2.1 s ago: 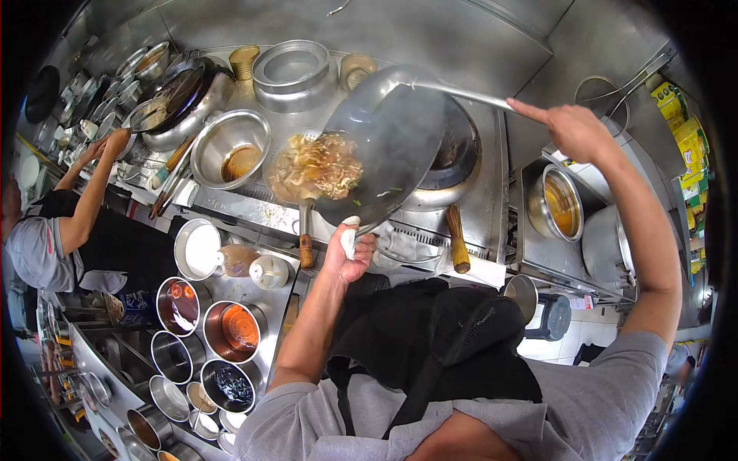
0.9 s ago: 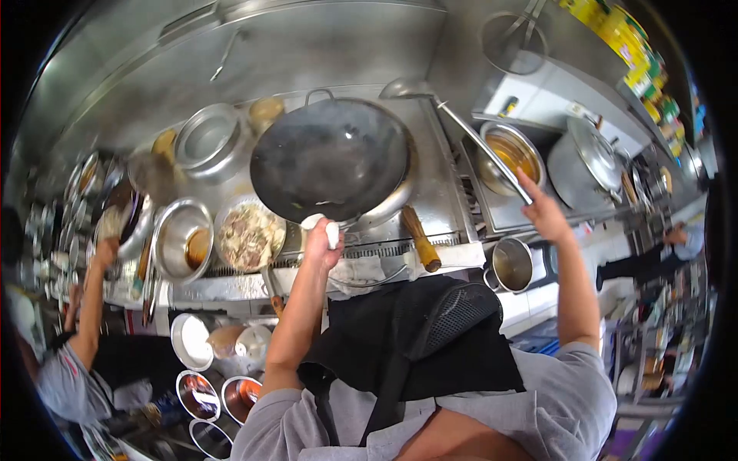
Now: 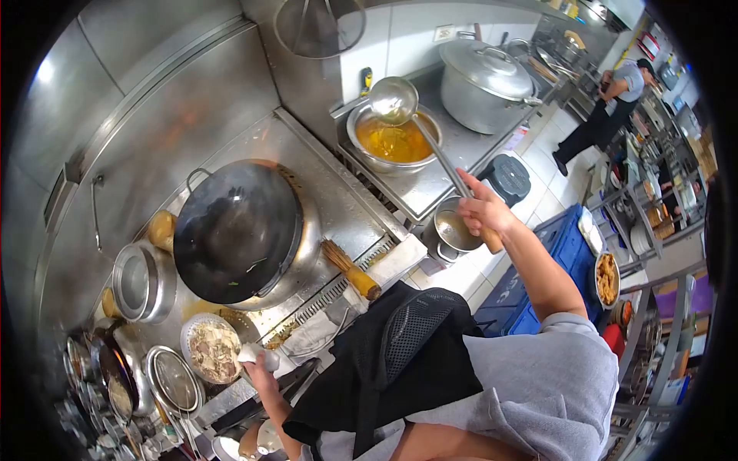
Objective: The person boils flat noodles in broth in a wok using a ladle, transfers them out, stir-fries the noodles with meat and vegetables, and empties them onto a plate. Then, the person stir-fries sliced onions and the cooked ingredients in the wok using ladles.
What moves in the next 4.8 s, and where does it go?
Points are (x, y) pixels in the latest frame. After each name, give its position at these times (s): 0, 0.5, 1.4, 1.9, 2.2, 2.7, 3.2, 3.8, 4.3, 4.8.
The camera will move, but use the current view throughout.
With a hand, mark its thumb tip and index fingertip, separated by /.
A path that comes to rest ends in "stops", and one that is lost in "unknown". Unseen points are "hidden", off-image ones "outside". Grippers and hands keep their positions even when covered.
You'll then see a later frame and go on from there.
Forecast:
long steel ladle with wooden grip: (429, 141) (311, 203) (290, 234) (242, 266) (232, 409) outside outside outside outside outside
small white cloth: (258, 356) (276, 352) (282, 358) stops
left hand: (259, 352)/(251, 346) (286, 361)/(267, 356) (301, 373)/(272, 374) outside outside outside outside outside outside outside
right hand: (462, 208)/(458, 177) (381, 242)/(365, 217) (372, 265)/(349, 241) (306, 276)/(285, 266) (299, 398)/(278, 393) outside (322, 460)/outside outside outside outside

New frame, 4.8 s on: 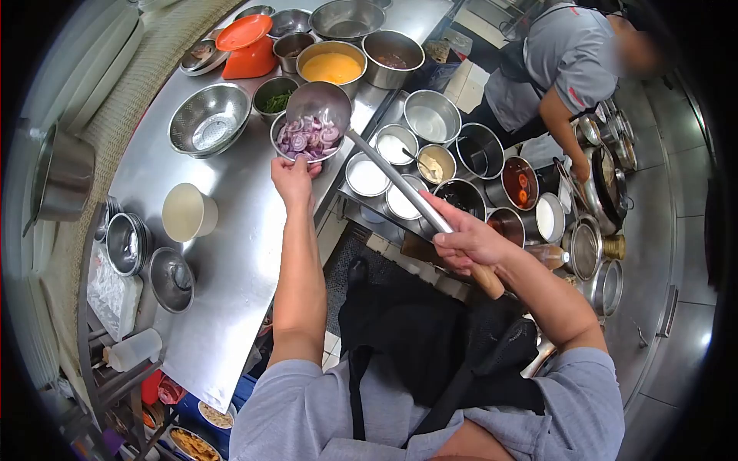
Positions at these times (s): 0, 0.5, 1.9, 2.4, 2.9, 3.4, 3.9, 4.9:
long steel ladle with wooden grip: (375, 159) (388, 142) (547, 419) (555, 420) (551, 415) (549, 436) (545, 426) (557, 418)
left hand: (302, 156)/(294, 159) (309, 155)/(307, 158) (537, 399)/(532, 400) (525, 387)/(520, 388) (518, 385)/(513, 386) (496, 378)/(494, 376) (465, 346)/(465, 342) (444, 313)/(445, 315)
right hand: (442, 243)/(423, 198) (452, 218)/(430, 183) (516, 432)/(531, 428) (522, 434)/(540, 429) (517, 430)/(537, 425) (523, 441)/(538, 437) (530, 430)/(541, 428) (529, 426)/(544, 423)

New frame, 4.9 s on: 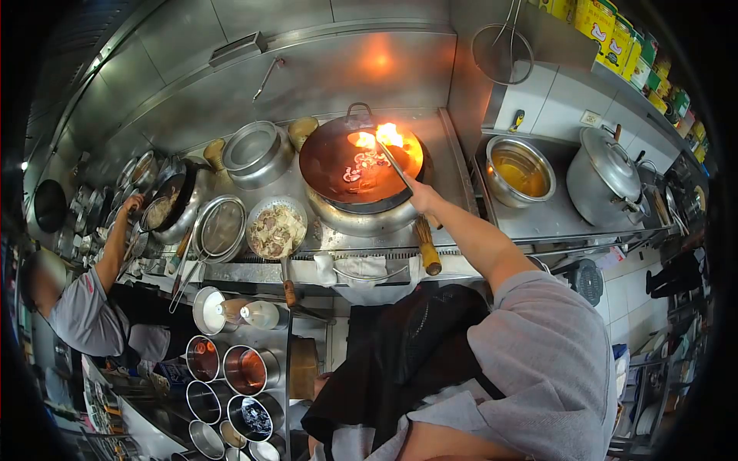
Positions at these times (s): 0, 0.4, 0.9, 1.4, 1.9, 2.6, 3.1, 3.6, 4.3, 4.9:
long steel ladle with wooden grip: (392, 160) (391, 163) (382, 168) (381, 174) (401, 180) (395, 170) (400, 167) (405, 169) (399, 188) (389, 189)
left hand: (337, 380)/(340, 374) (336, 381)/(339, 375) (336, 380)/(338, 373) (333, 383)/(336, 376) (331, 369)/(335, 362) (321, 371)/(326, 364) (318, 360)/(322, 352) (336, 371)/(340, 362) stops
right hand: (417, 199)/(407, 173) (416, 202)/(406, 175) (408, 205)/(395, 178) (418, 217)/(403, 189) (437, 226)/(423, 195) (442, 221)/(423, 192) (439, 213)/(422, 185) (446, 208)/(427, 183) (442, 225)/(425, 198) (430, 225)/(415, 197)

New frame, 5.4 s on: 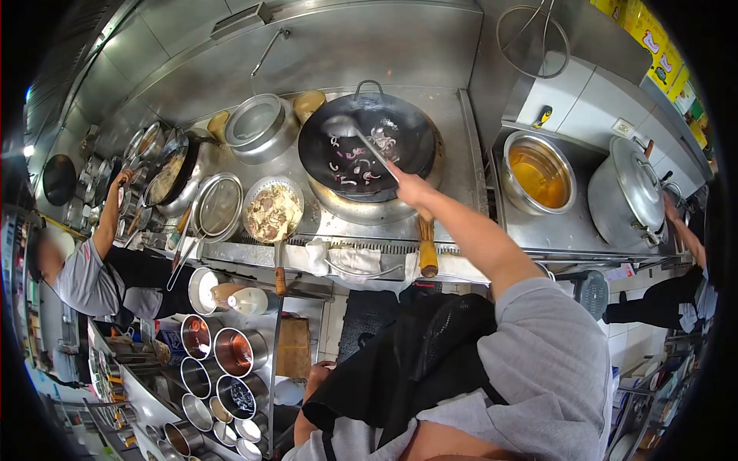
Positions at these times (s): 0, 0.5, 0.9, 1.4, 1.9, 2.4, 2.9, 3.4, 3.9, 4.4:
long steel ladle with wooden grip: (371, 150) (411, 189) (404, 141) (383, 165) (365, 167) (370, 194) (401, 139) (413, 152) (365, 174) (374, 104)
perforated steel skimmer with wooden handle: (273, 210) (273, 210) (273, 210) (273, 210) (273, 210) (273, 210) (276, 215) (260, 186) (279, 155) (321, 122)
left hand: (328, 368)/(332, 359) (338, 361)/(341, 354) (313, 336)/(311, 327) (290, 300)/(287, 295) (286, 313)/(281, 304) (284, 280)/(274, 271) (300, 263)/(297, 262) (276, 267)/(272, 265) (273, 240)/(269, 238) (326, 199)/(321, 195)
right hand: (409, 191)/(395, 162) (473, 236)/(452, 204) (423, 187)/(418, 156) (410, 216)/(404, 182) (386, 206)/(390, 178) (423, 252)/(409, 212) (435, 186)/(425, 156) (450, 206)/(438, 172) (410, 231)/(399, 195) (421, 185)/(413, 140)

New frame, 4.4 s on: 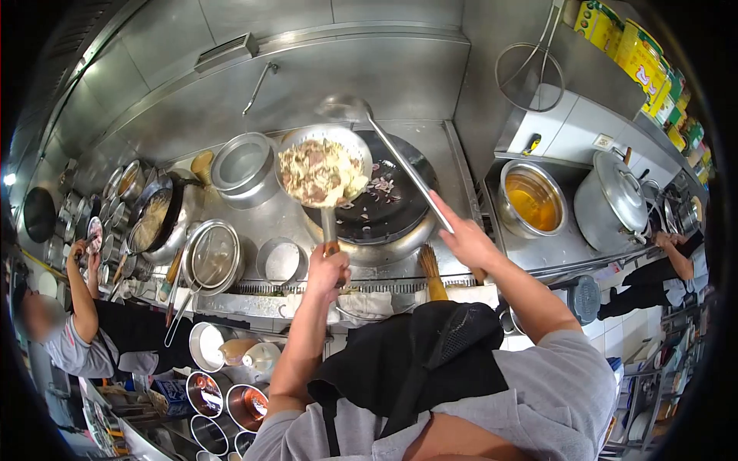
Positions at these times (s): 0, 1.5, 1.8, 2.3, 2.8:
long steel ladle with wooden grip: (395, 153) (431, 162) (417, 165) (416, 174) (241, 351)
perforated steel skimmer with wooden handle: (324, 167) (330, 163) (332, 166) (259, 258) (271, 261)
left hand: (349, 254)/(342, 249) (342, 255)/(323, 228) (347, 263)/(326, 237) (308, 313)/(297, 311) (295, 329)/(288, 329)
right hand: (445, 234)/(438, 191) (444, 197)/(443, 183) (442, 206)/(436, 185) (457, 237)/(448, 205) (319, 353)/(292, 339)

